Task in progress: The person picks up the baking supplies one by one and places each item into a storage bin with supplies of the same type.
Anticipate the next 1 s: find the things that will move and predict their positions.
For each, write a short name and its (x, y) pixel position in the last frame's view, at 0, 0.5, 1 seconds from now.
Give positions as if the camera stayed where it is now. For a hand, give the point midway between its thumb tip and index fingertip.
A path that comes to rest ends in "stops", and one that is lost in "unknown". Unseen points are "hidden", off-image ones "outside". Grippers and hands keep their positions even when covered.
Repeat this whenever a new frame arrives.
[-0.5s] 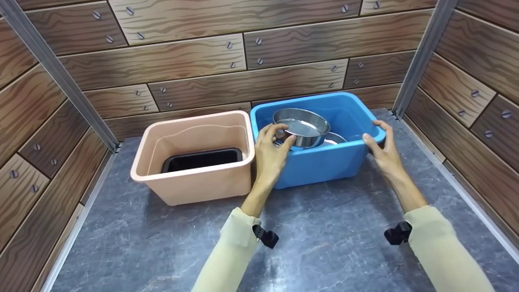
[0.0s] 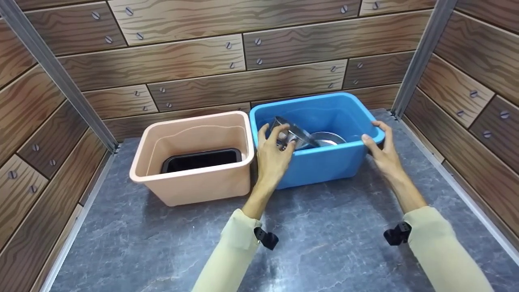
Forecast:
left hand: (297, 140) (292, 140) (282, 145)

